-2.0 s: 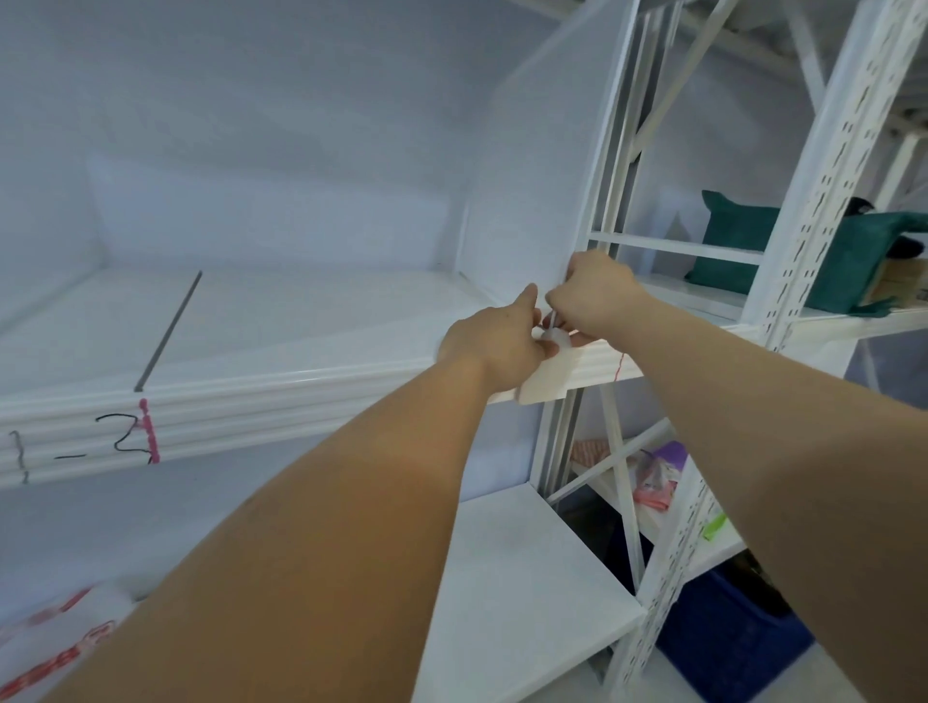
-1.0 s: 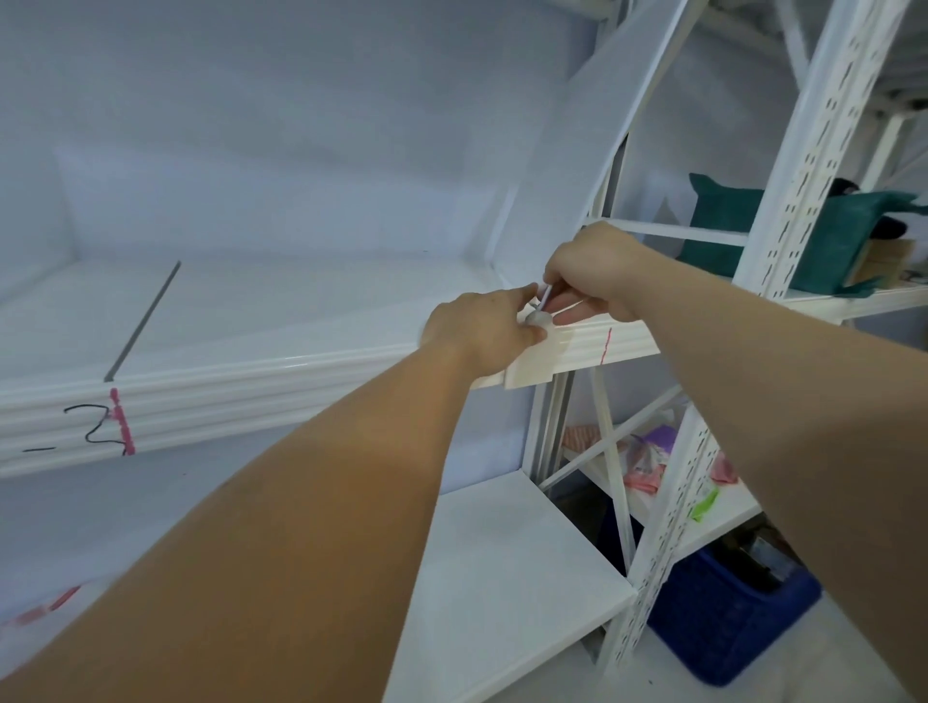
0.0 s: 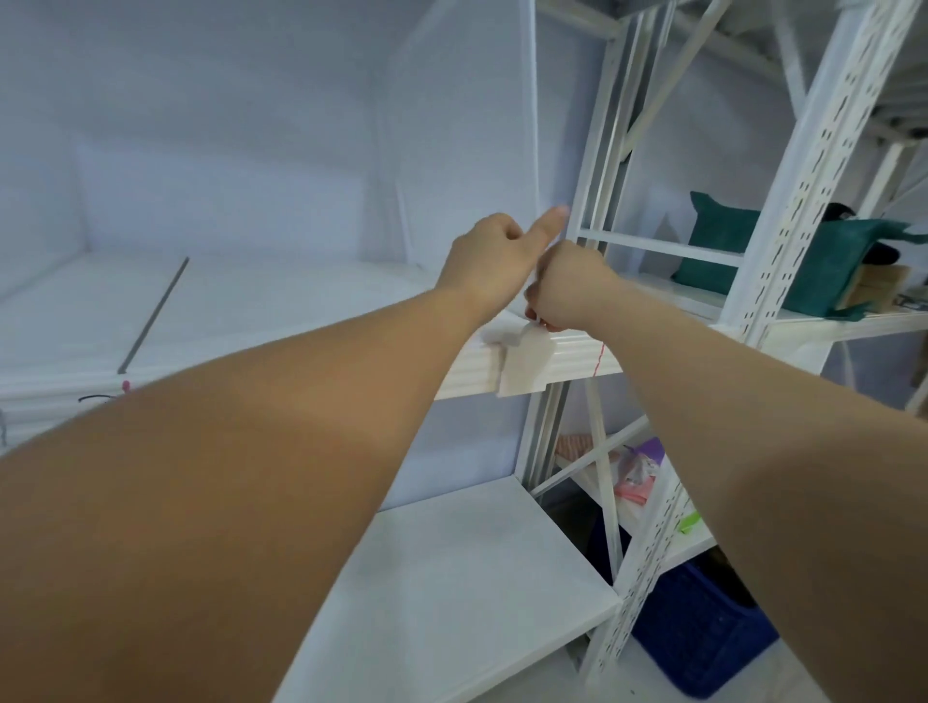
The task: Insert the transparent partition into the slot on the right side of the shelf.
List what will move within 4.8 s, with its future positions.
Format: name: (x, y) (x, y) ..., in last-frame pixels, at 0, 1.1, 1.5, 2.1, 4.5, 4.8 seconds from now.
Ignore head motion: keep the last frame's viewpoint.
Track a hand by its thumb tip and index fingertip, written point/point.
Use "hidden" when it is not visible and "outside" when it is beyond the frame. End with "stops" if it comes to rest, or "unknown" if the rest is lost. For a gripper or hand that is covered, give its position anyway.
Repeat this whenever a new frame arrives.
transparent partition panel: (467, 138) (502, 132) (496, 144) (490, 149) hidden (500, 141)
left hand: (553, 207)/(528, 257) (544, 236)/(539, 238) (534, 249)/(536, 255) (545, 247)/(538, 248) unknown
right hand: (536, 286)/(534, 296) (543, 290)/(537, 307) (543, 302)/(535, 322) (551, 300)/(532, 305) unknown

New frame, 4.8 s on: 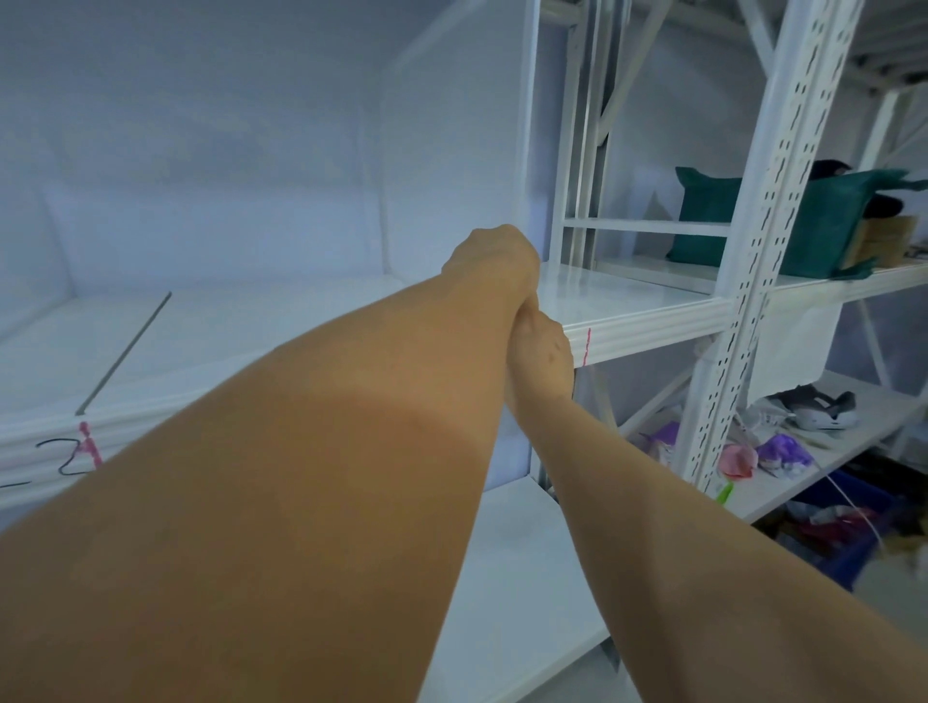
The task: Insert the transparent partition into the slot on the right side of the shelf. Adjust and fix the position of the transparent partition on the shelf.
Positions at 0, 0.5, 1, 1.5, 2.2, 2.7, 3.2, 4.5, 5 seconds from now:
transparent partition panel: (457, 138) (451, 153) (453, 155) (458, 155) (439, 167) (439, 167) (439, 167) hidden hidden
white plastic partition clip: hidden hidden (498, 375) (500, 372) (491, 349) (496, 360) (496, 360) hidden hidden
left hand: (513, 276)/(515, 278) (507, 295)/(506, 311) (506, 306)/(506, 321) (513, 308)/(507, 320) (448, 319)/(452, 318) (157, 304)/(186, 325) outside unknown
right hand: (509, 314)/(510, 317) (495, 334)/(499, 335) (482, 347)/(522, 307) (484, 350)/(528, 308) (479, 358)/(539, 326) (218, 359)/(221, 333) outside unknown

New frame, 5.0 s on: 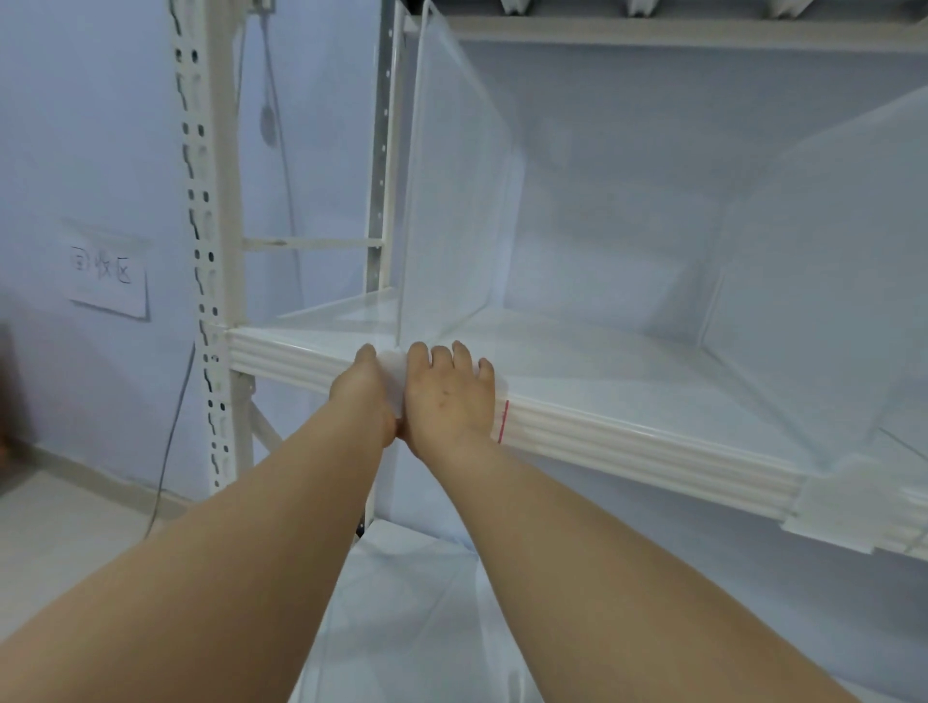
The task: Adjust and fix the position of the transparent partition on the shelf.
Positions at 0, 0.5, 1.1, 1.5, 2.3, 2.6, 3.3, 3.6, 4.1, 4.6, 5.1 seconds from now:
transparent partition panel: (457, 181) (453, 189) (497, 191) (507, 200) (521, 213) (519, 227) (508, 259) (508, 251) (511, 233) (505, 243) (509, 244)
white plastic partition clip: (393, 377) (399, 385) (467, 403) (488, 411) (499, 408) (498, 409) (483, 404) (483, 406) (471, 403) stops
left hand: (384, 351)/(389, 371) (380, 352)/(378, 374) (439, 363)/(432, 385) (458, 362)/(450, 384) (521, 414)/(459, 361) (513, 413)/(456, 377) (490, 411)/(450, 359) (497, 424)/(451, 350) (425, 414)/(419, 375) (491, 423)/(438, 367) (486, 418)/(439, 367)
right hand: (406, 405)/(419, 346) (409, 403)/(421, 345) (531, 439)/(516, 374) (535, 434)/(522, 380) (529, 433)/(518, 376) (504, 430)/(515, 377) (491, 433)/(498, 368) (497, 431)/(503, 364) (527, 456)/(527, 403) (530, 432)/(529, 402) (523, 436)/(509, 380)

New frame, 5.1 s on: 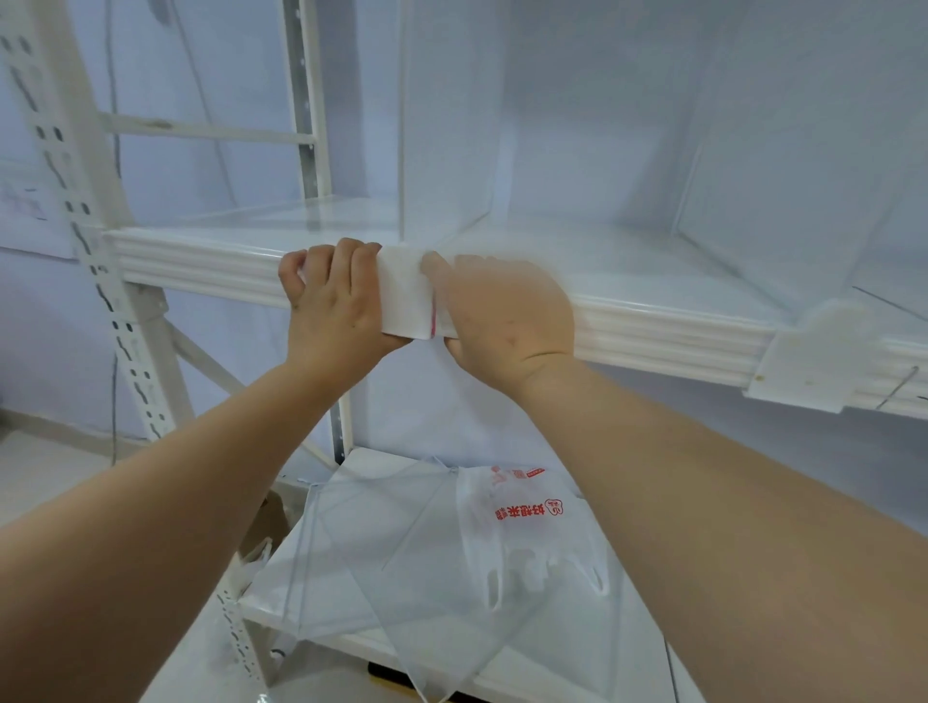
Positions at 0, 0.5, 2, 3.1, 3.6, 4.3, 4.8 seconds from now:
transparent partition panel: (805, 138) (805, 138) (829, 61) (831, 72) (927, 93) outside outside
transparent partition panel: (450, 116) (453, 87) (470, 91) stops
white plastic partition clip: (816, 358) (816, 358) (802, 358) (769, 371) (867, 389) outside outside
left hand: (425, 312)/(361, 254) (422, 333)/(360, 267) (775, 375)/(793, 280) (727, 407)/(754, 329) (819, 428)/(843, 344) (882, 411)/(888, 321) (897, 436)/(872, 341)
right hand: (467, 328)/(446, 264) (456, 338)/(464, 289) (809, 406)/(863, 271) (771, 399)/(807, 313) (859, 426)/(903, 323) (917, 437)/outside outside

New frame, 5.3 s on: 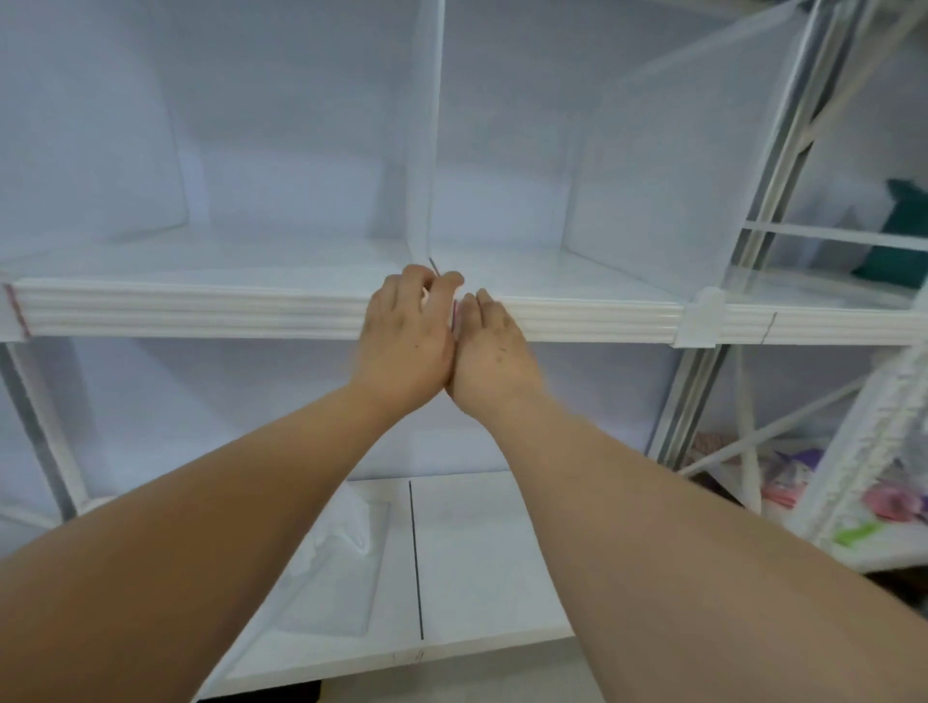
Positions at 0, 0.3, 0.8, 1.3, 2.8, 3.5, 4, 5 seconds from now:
transparent partition panel: (674, 159) (674, 159) (674, 159) (667, 159) (724, 169) (723, 171) (720, 175) (685, 161)
white plastic partition clip: (702, 319) (702, 319) (701, 312) (700, 305) (751, 322) (756, 318) (758, 316) (740, 309)
left hand: (448, 322)/(444, 291) (566, 307)/(584, 280) (683, 316)/(697, 254) (675, 299)/(678, 299) (749, 310)/(732, 292) (740, 306)/(729, 298) (739, 305)/(730, 297) (552, 213)/(560, 214)
right hand: (456, 346)/(469, 290) (564, 343)/(566, 301) (708, 330)/(703, 287) (695, 340)/(694, 280) (761, 366)/(769, 299) (729, 324)/(750, 338) (728, 324)/(741, 339) (568, 210)/(540, 225)

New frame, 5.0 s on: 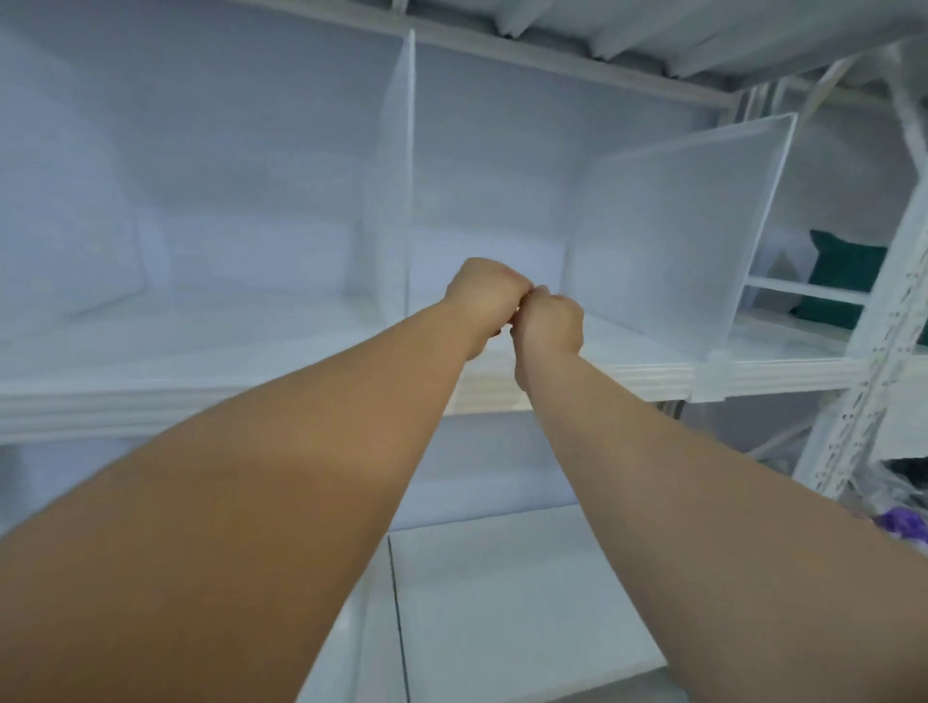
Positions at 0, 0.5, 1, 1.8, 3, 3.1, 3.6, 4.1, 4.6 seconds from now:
transparent partition panel: (58, 188) (58, 188) (58, 188) (36, 149) (23, 154) stops
left hand: (525, 298)/(533, 299) (83, 300)/(117, 294) outside outside outside outside outside outside outside
right hand: (539, 293)/(514, 306) (109, 307)/(96, 308) outside outside/(1, 394) outside outside outside outside/(3, 384) outside/(3, 407)

